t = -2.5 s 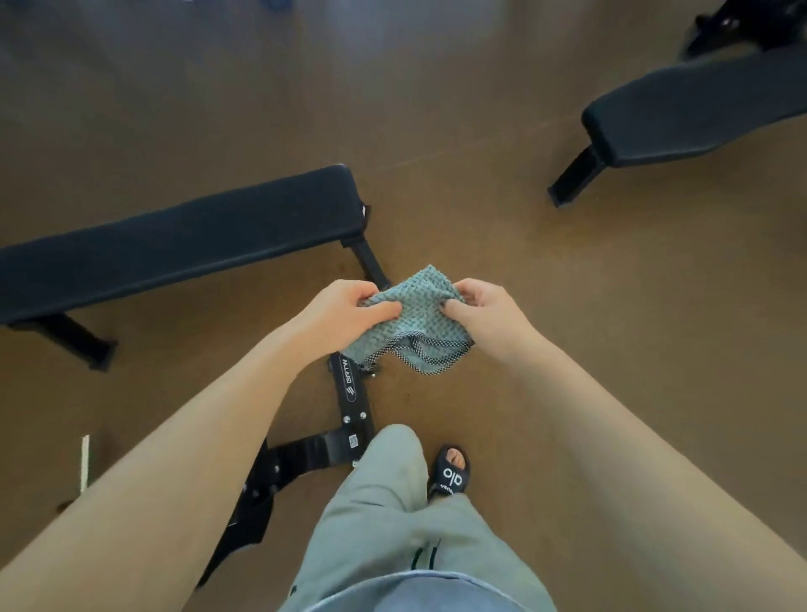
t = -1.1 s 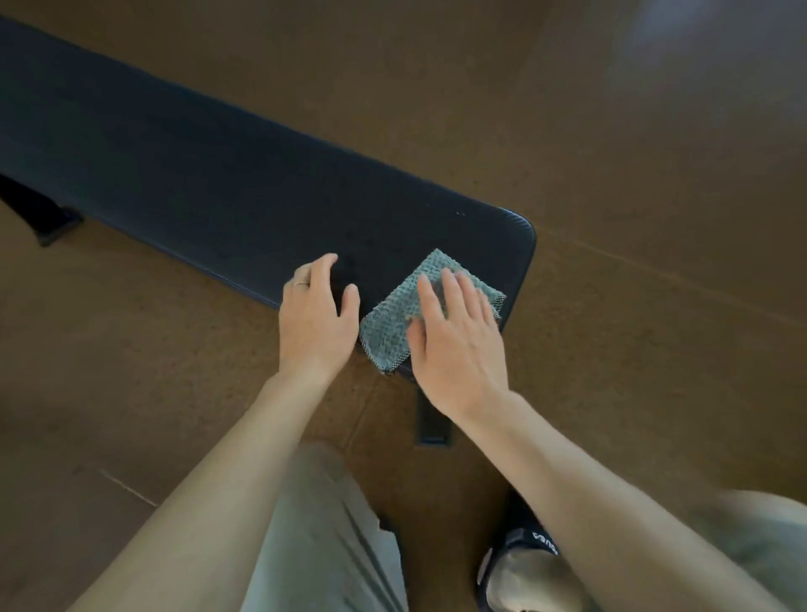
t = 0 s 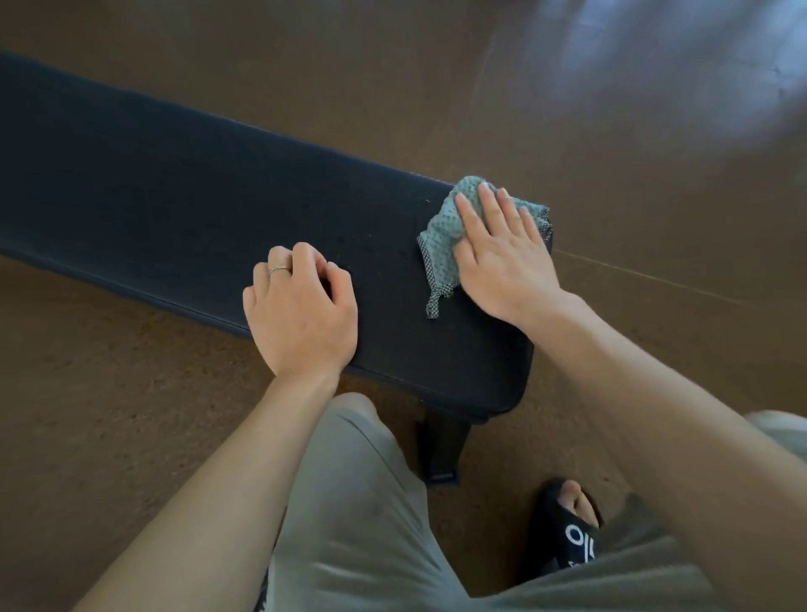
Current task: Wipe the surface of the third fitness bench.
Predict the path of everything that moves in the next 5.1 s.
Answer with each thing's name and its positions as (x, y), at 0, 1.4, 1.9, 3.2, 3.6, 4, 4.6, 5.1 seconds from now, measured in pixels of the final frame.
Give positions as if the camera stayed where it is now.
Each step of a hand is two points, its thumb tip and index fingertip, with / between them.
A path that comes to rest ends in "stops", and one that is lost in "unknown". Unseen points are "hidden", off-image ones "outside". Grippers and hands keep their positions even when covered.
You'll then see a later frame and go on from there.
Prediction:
teal cleaning cloth with mesh backing: (473, 233) (502, 297) (493, 324) (382, 317) (466, 359) (430, 345) (389, 312) (362, 310)
left hand: (327, 264)/(322, 278) (325, 271)/(322, 284) (324, 271)/(320, 286) (253, 250)/(257, 282) (250, 253)/(256, 284) (251, 256)/(255, 287) (257, 255)/(258, 288) (258, 256)/(259, 288)
right hand: (465, 235)/(468, 191) (509, 294)/(539, 252) (491, 340)/(513, 292) (346, 359)/(349, 289) (448, 400)/(445, 338) (406, 391)/(402, 327) (365, 347)/(350, 288) (333, 355)/(319, 293)

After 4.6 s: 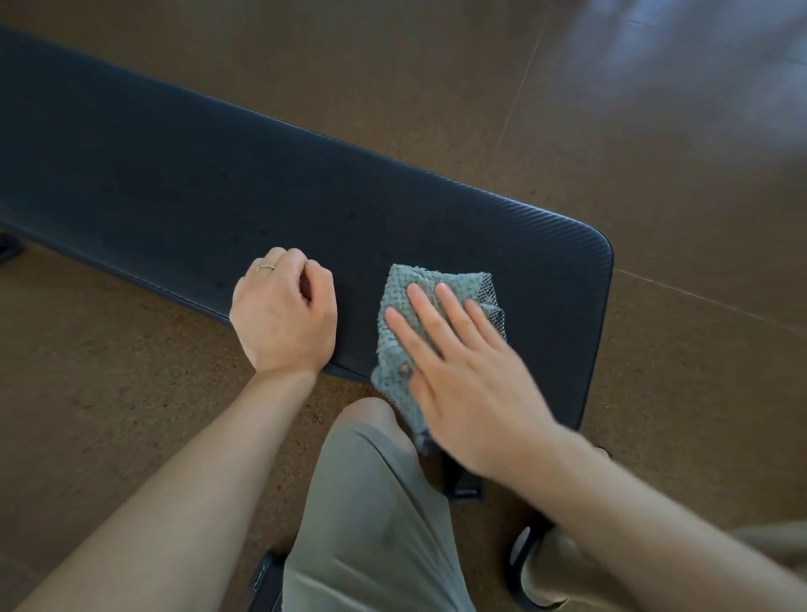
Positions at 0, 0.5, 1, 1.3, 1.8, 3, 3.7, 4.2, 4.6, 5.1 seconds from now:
teal cleaning cloth with mesh backing: (435, 333) (406, 329) (419, 330) (415, 213) (400, 198) (481, 245) (385, 301) (376, 327) (345, 315) (323, 306)
left hand: (302, 265)/(300, 298) (302, 265)/(301, 298) (302, 264)/(302, 298) (304, 262)/(306, 296) (303, 263)/(302, 298) (302, 265)/(302, 298) (205, 223)/(198, 204) (192, 232)/(179, 207) (193, 234)/(180, 209) (182, 231)/(175, 206)
right hand: (409, 369)/(395, 305) (374, 374)/(363, 308) (393, 379)/(376, 318) (394, 225)/(391, 179) (381, 209)/(376, 166) (461, 268)/(463, 228) (358, 333)/(343, 276) (358, 381)/(340, 321) (339, 378)/(306, 311) (313, 359)/(283, 303)

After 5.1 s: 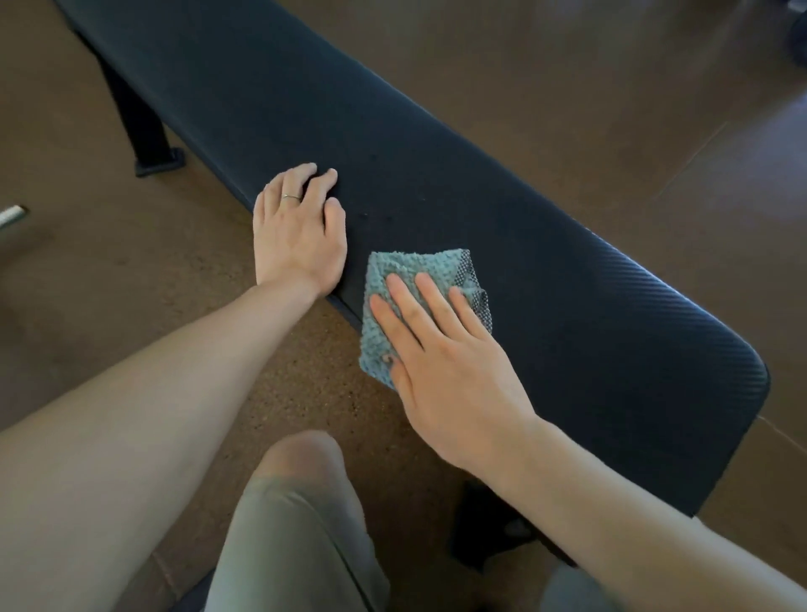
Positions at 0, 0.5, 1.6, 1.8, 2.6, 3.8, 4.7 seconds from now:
teal cleaning cloth with mesh backing: (421, 312) (437, 212) (398, 206) (401, 252) (376, 250) (348, 212) (374, 188)
left hand: (324, 195)/(325, 170) (325, 196)/(324, 175) (320, 196)/(327, 177) (328, 192)/(336, 177) (276, 113)/(294, 120) stops
right hand: (392, 359)/(385, 293) (415, 231)/(405, 187) (367, 224)/(371, 181) (362, 277)/(377, 229) (334, 252)/(379, 225) (304, 237)/(331, 196) (347, 207)/(369, 170)

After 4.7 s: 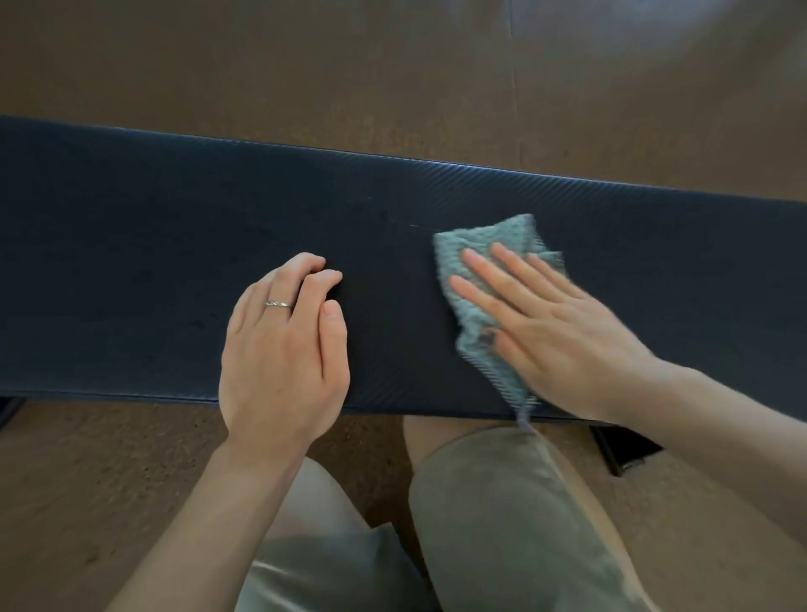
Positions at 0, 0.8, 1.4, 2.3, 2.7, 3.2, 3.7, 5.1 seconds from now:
teal cleaning cloth with mesh backing: (498, 290) (460, 197) (431, 202) (514, 306) (452, 307) (561, 224) (455, 250) (372, 353)
left hand: (318, 295)/(326, 276) (327, 296)/(328, 278) (325, 307)/(323, 281) (332, 296)/(321, 280) (335, 297)/(322, 280) (336, 296)/(320, 281) (324, 294)/(317, 278) (109, 328)/(116, 311)
right hand: (488, 329)/(461, 272) (446, 217)/(414, 172) (436, 191)/(403, 147) (516, 346)/(463, 307) (447, 345)/(397, 302) (534, 251)/(509, 194) (445, 282)/(399, 237) (402, 420)/(331, 373)

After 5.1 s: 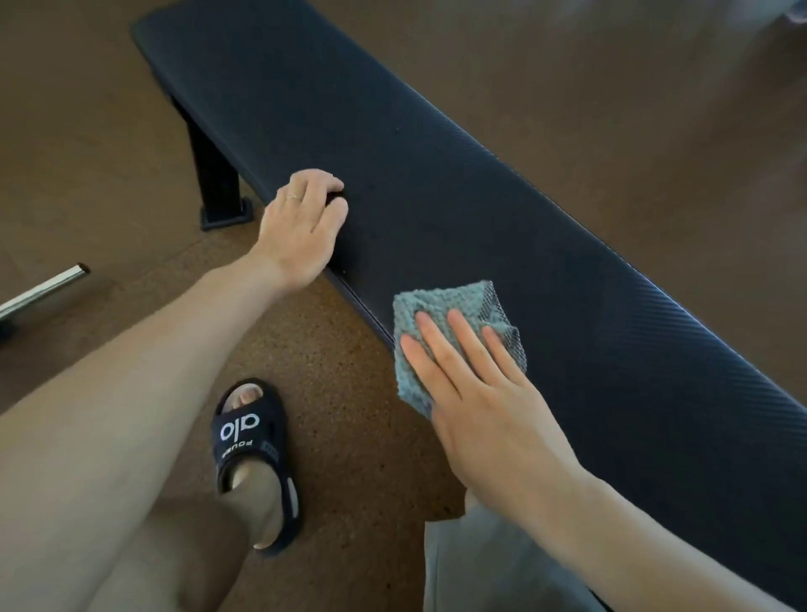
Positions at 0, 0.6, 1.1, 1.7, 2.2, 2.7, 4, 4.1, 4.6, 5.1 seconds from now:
teal cleaning cloth with mesh backing: (455, 342) (445, 335) (431, 334) (446, 341) (402, 280) (380, 216) (413, 138) (408, 120) (376, 117) (325, 147)
left hand: (333, 197)/(341, 194) (309, 193)/(305, 168) (301, 190)/(306, 168) (303, 189)/(305, 165) (304, 192)/(306, 177) (287, 132)/(287, 140) (282, 131)/(284, 142) (281, 130)/(284, 142) (282, 107)/(282, 106) (270, 95)/(275, 72)
right hand: (432, 407)/(418, 328) (435, 407)/(412, 325) (447, 399)/(399, 336) (434, 397)/(411, 331) (366, 307)/(386, 261) (349, 233)/(372, 193) (389, 140)/(398, 110) (396, 114)/(410, 84) (350, 118)/(358, 86) (297, 155)/(297, 120)

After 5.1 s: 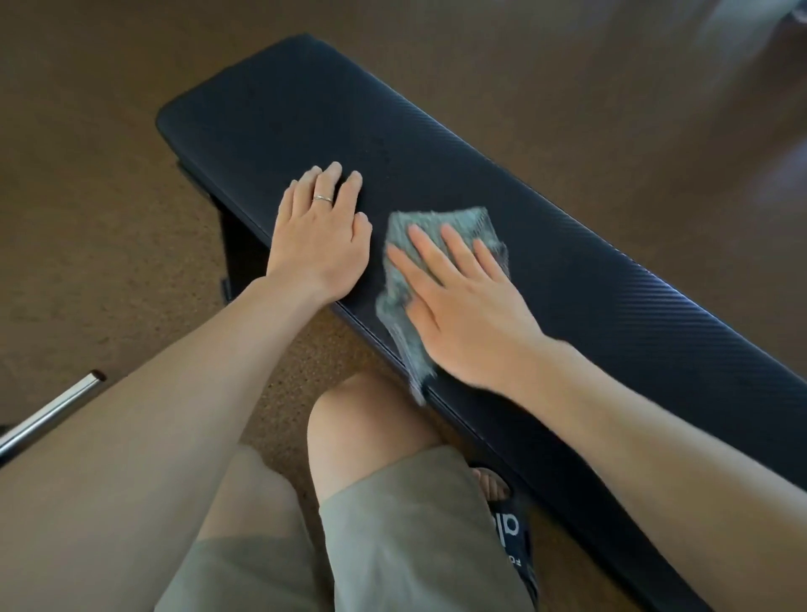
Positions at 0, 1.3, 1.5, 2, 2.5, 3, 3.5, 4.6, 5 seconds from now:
teal cleaning cloth with mesh backing: (440, 276) (427, 345) (409, 320) (413, 320) (428, 337) (411, 313) (425, 295) (445, 171) (411, 143)
left hand: (355, 207)/(350, 171) (317, 213)/(330, 178) (317, 213)/(332, 177) (287, 212)/(293, 174) (286, 213)/(292, 173) (289, 213)/(293, 175) (287, 211)/(292, 174) (286, 213)/(292, 178) (234, 143)/(203, 113)
right hand: (410, 293)/(397, 241) (411, 406)/(395, 335) (396, 378)/(369, 307) (399, 368)/(380, 302) (413, 376)/(399, 311) (387, 351)/(379, 288) (395, 322)/(392, 269) (421, 182)/(427, 143) (417, 129)/(425, 97)

